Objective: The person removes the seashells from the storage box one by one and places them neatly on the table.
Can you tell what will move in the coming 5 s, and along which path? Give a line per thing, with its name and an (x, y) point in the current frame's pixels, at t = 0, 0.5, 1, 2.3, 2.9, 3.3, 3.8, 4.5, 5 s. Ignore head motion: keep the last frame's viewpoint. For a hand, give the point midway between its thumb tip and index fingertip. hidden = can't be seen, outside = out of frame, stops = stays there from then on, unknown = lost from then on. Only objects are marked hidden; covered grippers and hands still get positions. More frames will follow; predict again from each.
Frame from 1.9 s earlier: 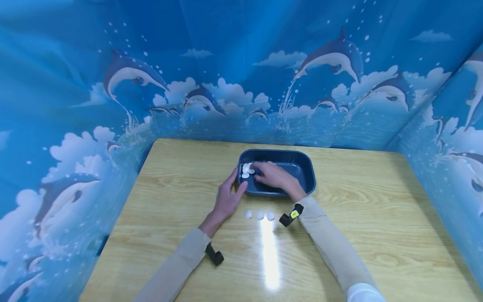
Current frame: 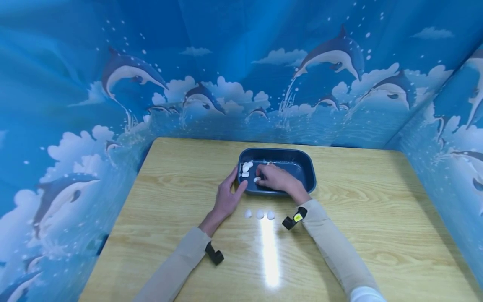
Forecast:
small white seashell: (257, 180) (259, 180) (260, 181) (262, 178) (264, 183) (267, 186) (271, 191) (277, 206) (279, 215)
right hand: (256, 179) (258, 179) (259, 180) (262, 179) (264, 184) (267, 187) (272, 192) (278, 207) (280, 216)

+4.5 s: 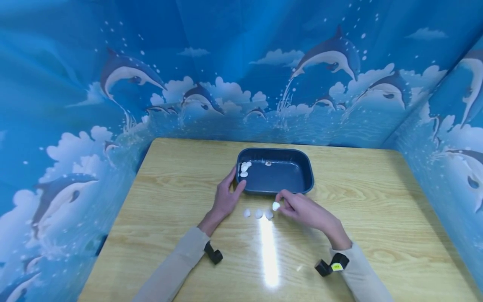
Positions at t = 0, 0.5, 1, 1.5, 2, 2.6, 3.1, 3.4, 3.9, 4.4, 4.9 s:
small white seashell: (275, 206) (278, 214) stops
right hand: (277, 206) (279, 215) (277, 215) (278, 215) (268, 201) (252, 179) (244, 178) (243, 179) (243, 178) (248, 173) (249, 176)

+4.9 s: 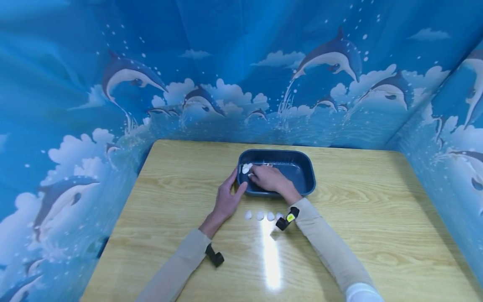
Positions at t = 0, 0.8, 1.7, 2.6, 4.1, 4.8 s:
small white seashell: (251, 174) (256, 178) (256, 180) (257, 180) (259, 185) (252, 219)
right hand: (250, 177) (256, 176) (256, 180) (257, 180) (259, 187) (253, 220)

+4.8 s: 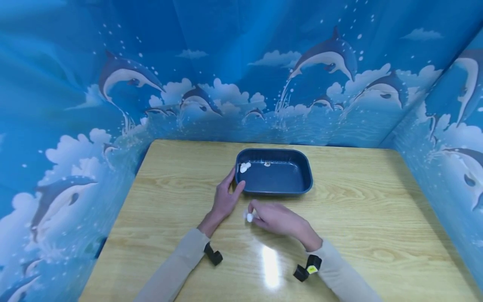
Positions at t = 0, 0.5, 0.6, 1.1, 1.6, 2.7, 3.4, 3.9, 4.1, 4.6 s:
small white seashell: (250, 217) (248, 225) stops
small white seashell: (244, 167) (244, 167) (244, 167) (244, 167) (244, 167) (244, 167) (244, 168) (249, 174) (252, 175) (255, 178)
right hand: (251, 219) (248, 226) (248, 226) (248, 228) (253, 207) (247, 175) (242, 172) (248, 178) (253, 179) (258, 176)

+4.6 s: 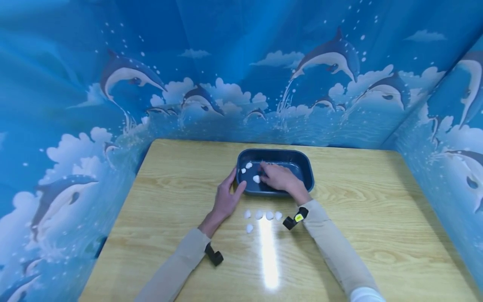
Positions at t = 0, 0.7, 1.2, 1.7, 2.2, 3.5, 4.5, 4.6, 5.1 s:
small white seashell: (257, 179) (259, 179) (260, 181) (261, 182) (262, 181) (263, 186) (261, 226) stops
right hand: (259, 177) (258, 180) (259, 182) (261, 182) (261, 182) (264, 188) (262, 228) stops

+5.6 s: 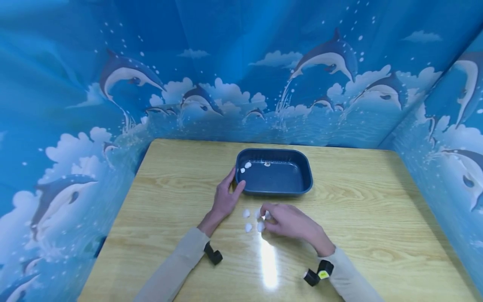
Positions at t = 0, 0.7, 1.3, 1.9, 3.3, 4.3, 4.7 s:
small white seashell: (248, 164) (248, 164) (248, 164) (248, 164) (254, 176) stops
right hand: (262, 222) (261, 181) (256, 173) (250, 167) (254, 175) (256, 176) (258, 177)

